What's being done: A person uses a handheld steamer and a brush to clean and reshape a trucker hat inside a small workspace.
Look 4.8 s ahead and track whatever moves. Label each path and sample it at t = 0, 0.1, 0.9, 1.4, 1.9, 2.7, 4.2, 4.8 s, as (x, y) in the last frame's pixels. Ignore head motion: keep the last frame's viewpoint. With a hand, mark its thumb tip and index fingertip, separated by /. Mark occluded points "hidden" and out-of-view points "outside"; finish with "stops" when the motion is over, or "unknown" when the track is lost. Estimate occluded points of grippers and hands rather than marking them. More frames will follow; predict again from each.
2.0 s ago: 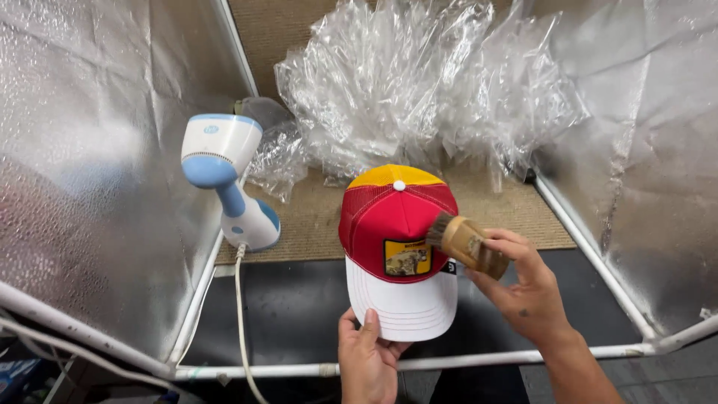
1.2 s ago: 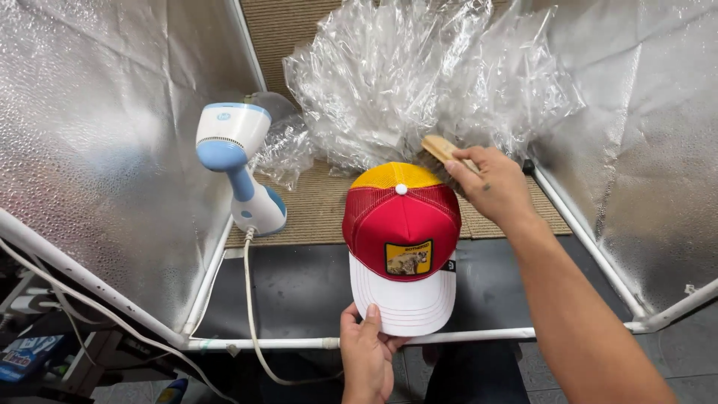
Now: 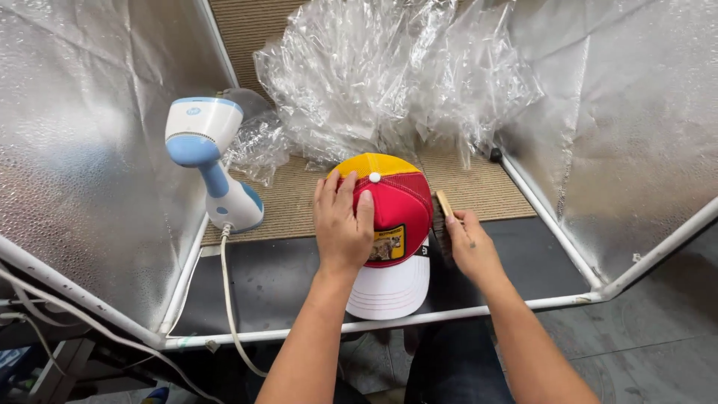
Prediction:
wooden bristle brush: (443, 218) (453, 209) (425, 154) (450, 198) (440, 206) (375, 150) (419, 171) (396, 206)
left hand: (367, 195)/(353, 176) (361, 199)/(350, 179) (357, 202)/(329, 179) (354, 203)/(331, 180) (357, 203)/(332, 180) (383, 151)/(373, 159) (416, 176)/(406, 161) (395, 238)/(378, 205)
right hand: (446, 217)/(450, 215) (462, 206)/(465, 201) (423, 154)/(427, 155) (460, 197)/(465, 190) (427, 192)/(427, 194) (390, 209)/(420, 171) (390, 214)/(424, 188) (378, 147)/(385, 147)

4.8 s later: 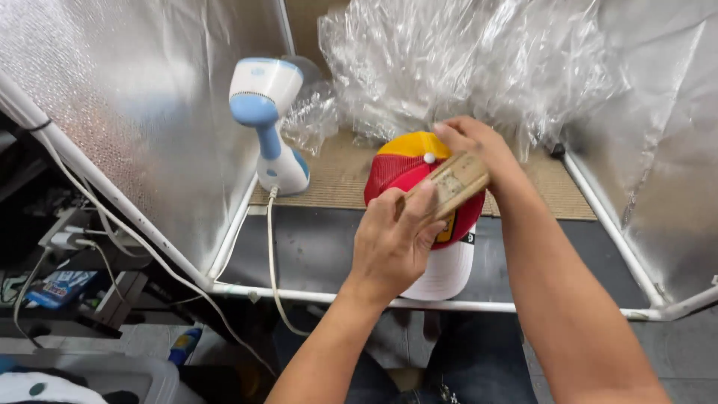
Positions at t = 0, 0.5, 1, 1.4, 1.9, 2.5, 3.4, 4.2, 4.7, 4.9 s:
wooden bristle brush: (449, 189) (376, 186) (354, 201) (358, 203) (358, 200) (360, 188) (410, 199) (362, 155) (373, 157) (404, 129)
left hand: (442, 222)/(430, 185) (383, 210)/(356, 180) (367, 219)/(335, 207) (368, 221)/(338, 208) (364, 207)/(349, 211) (373, 202)/(356, 193) (408, 228)/(383, 194) (357, 159)/(346, 160) (370, 171)/(354, 160) (404, 132)/(397, 137)
right hand: (433, 127)/(439, 127) (435, 137)/(436, 139) (435, 140)/(435, 140) (434, 142)/(435, 144) (434, 140)/(435, 141) (434, 140)/(433, 142) (436, 141)/(435, 143) (444, 135)/(432, 130) (451, 137)/(441, 140) (458, 137)/(446, 138)

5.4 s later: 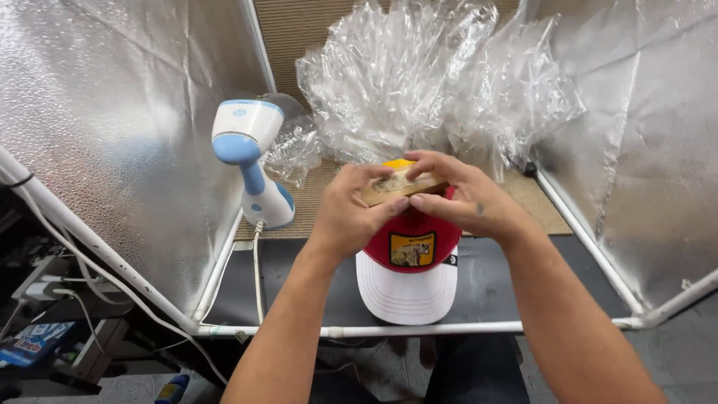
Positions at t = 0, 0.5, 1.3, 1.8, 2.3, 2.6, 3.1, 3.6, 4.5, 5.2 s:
wooden bristle brush: (404, 187) (423, 153) (446, 206) (380, 271) (462, 224) (480, 204) (516, 219) (516, 226) stops
left hand: (407, 206)/(392, 170) (421, 237)/(366, 197) (366, 210)/(373, 197) (363, 213)/(374, 198) (374, 206)/(370, 191) (372, 205)/(364, 185) (385, 211)/(372, 199) (389, 208)/(379, 182) (413, 185)/(398, 185) (387, 180)/(357, 180)
right hand: (410, 203)/(406, 177) (426, 151)/(425, 149) (471, 231)/(471, 207) (388, 295)/(379, 279) (465, 254)/(477, 228) (481, 206)/(484, 205) (527, 198)/(541, 201) (442, 189)/(455, 182) (435, 196)/(448, 173) (435, 198)/(446, 175)

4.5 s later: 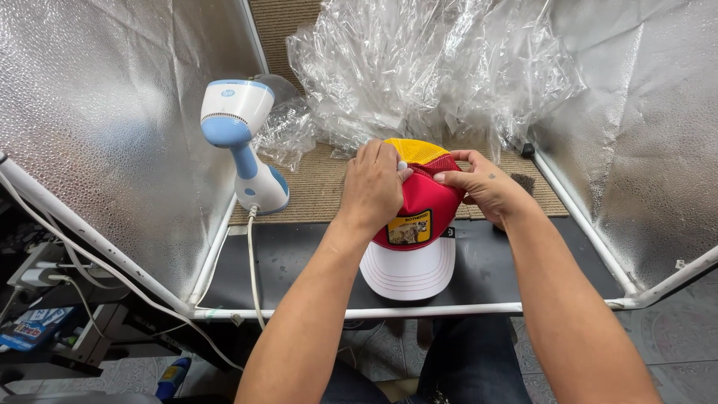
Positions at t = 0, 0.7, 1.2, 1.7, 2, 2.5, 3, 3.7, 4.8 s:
red, yellow and white trucker hat: (409, 219) (405, 216) (403, 217) (404, 214) (406, 211) (408, 208) (408, 209) (413, 209) (407, 174)
left hand: (410, 168)/(395, 167) (383, 162)/(353, 163) (372, 161)/(350, 153) (363, 164)/(350, 173) (360, 161)/(351, 180) (379, 178)/(354, 164) (383, 192)/(350, 163) (389, 158)/(353, 158) (367, 137)/(350, 133)
right hand: (432, 178)/(446, 156) (432, 180)/(443, 157) (430, 174)/(426, 169) (433, 175)/(442, 174) (430, 163)/(439, 172) (432, 160)/(446, 159) (429, 174)/(442, 153) (437, 150)/(447, 158) (437, 122)/(449, 115)

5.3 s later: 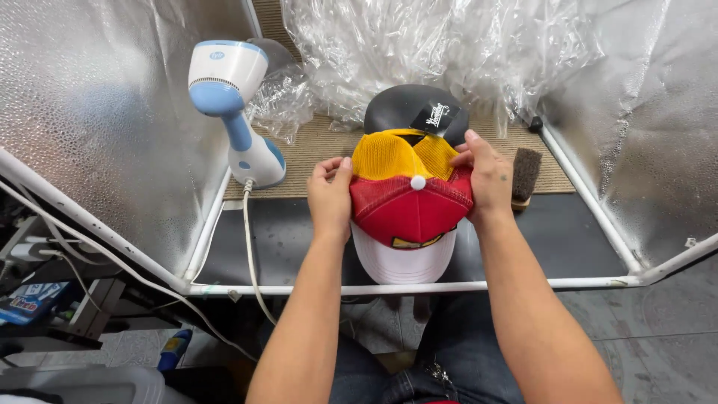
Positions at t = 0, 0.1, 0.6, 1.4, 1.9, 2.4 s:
red, yellow and white trucker hat: (409, 204) (411, 206) (427, 230) (407, 241) (420, 222) (413, 238)
left hand: (351, 160)/(347, 162) (361, 167)/(353, 152) (418, 233)/(403, 224) (382, 161)/(376, 165) (350, 198)/(348, 188) (360, 227)/(355, 207)
right hand: (468, 134)/(449, 161) (470, 136)/(451, 166) (483, 169)/(466, 192) (465, 220)/(441, 198) (469, 207)/(440, 193) (468, 211)/(443, 204)

